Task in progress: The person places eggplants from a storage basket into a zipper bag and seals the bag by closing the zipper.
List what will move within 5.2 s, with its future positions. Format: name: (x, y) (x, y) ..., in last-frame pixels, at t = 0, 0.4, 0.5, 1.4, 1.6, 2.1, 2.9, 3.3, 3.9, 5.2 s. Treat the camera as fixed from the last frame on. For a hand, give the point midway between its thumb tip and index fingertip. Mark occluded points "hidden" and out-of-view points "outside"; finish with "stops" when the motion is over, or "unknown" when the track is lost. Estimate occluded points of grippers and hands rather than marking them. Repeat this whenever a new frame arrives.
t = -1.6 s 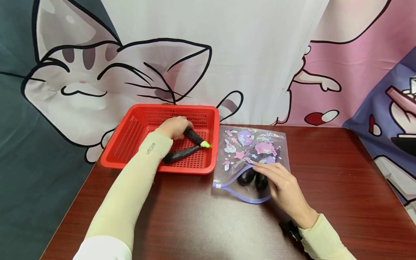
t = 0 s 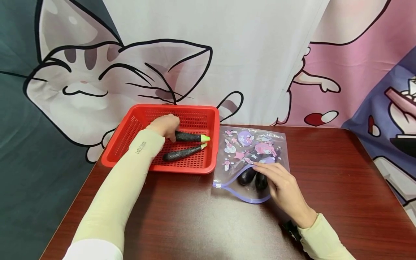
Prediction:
thick dark eggplant with green stem: (183, 136) (183, 134) (183, 134) (187, 133) (188, 134) (193, 144) (203, 169) (213, 184) (228, 198) (254, 194)
left hand: (174, 138) (172, 136) (172, 136) (173, 139) (175, 140) (179, 151) (189, 178) (196, 192) (213, 207) (243, 205)

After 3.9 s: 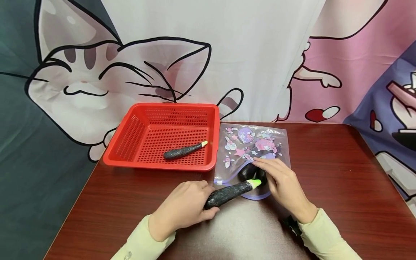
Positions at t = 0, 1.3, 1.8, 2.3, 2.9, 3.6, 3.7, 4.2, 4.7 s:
thick dark eggplant with green stem: (228, 194) (253, 191) (260, 187) (262, 184) (265, 181) (264, 175) stops
left hand: (213, 204) (243, 202) (250, 195) (254, 193) (260, 192) (258, 185) (258, 184) (260, 181) (257, 185)

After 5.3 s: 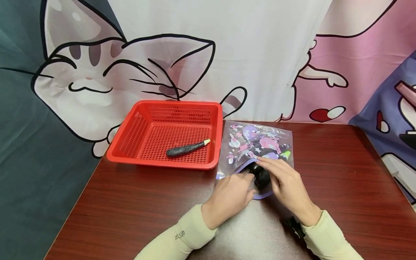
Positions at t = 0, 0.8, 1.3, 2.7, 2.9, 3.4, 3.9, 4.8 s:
slim dark eggplant with pale stem: (187, 149) (187, 149) (187, 149) (187, 149) (187, 148) (186, 148) (185, 147) (183, 137)
left hand: (252, 187) (224, 162) (203, 141) (179, 149) (177, 151) (175, 153) (173, 152) (171, 143)

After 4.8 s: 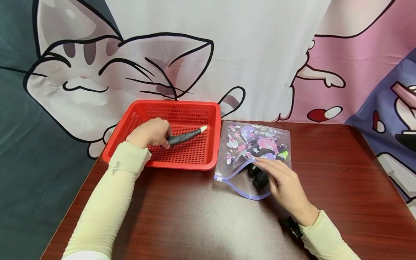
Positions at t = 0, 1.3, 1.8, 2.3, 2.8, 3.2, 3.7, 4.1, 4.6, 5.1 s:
slim dark eggplant with pale stem: (181, 138) (191, 151) (198, 166) (209, 181) (221, 190) (232, 192) (243, 193) (248, 191) (255, 190) (258, 189)
left hand: (168, 143) (176, 160) (182, 177) (191, 192) (205, 198) (219, 200) (226, 203) (233, 201) (244, 199) (249, 198)

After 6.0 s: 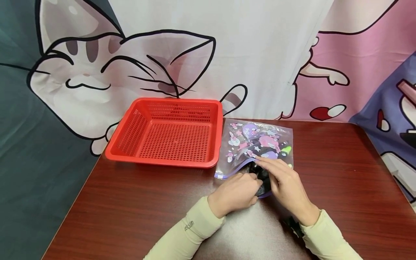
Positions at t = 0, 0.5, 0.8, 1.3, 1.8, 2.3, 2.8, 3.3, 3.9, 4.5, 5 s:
slim dark eggplant with pale stem: (265, 185) (267, 182) (269, 178) (270, 175) (270, 172) (278, 170) stops
left hand: (258, 193) (261, 192) (261, 190) (262, 186) (263, 180) (249, 191) (224, 186) (214, 183) stops
right hand: (262, 165) (263, 167) (263, 166) (262, 167) (263, 167) (264, 171) (269, 175) (268, 177) (228, 183) (219, 182) (221, 181)

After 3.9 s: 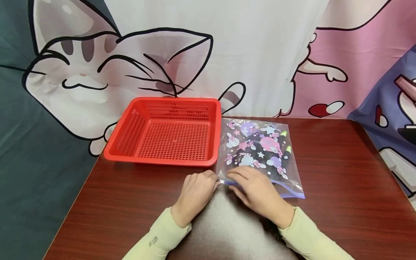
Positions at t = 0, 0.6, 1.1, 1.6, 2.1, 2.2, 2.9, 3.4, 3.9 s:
right hand: (227, 181) (218, 181) (220, 180) (221, 181) (226, 181) (227, 181) (236, 182) (241, 181) (243, 182)

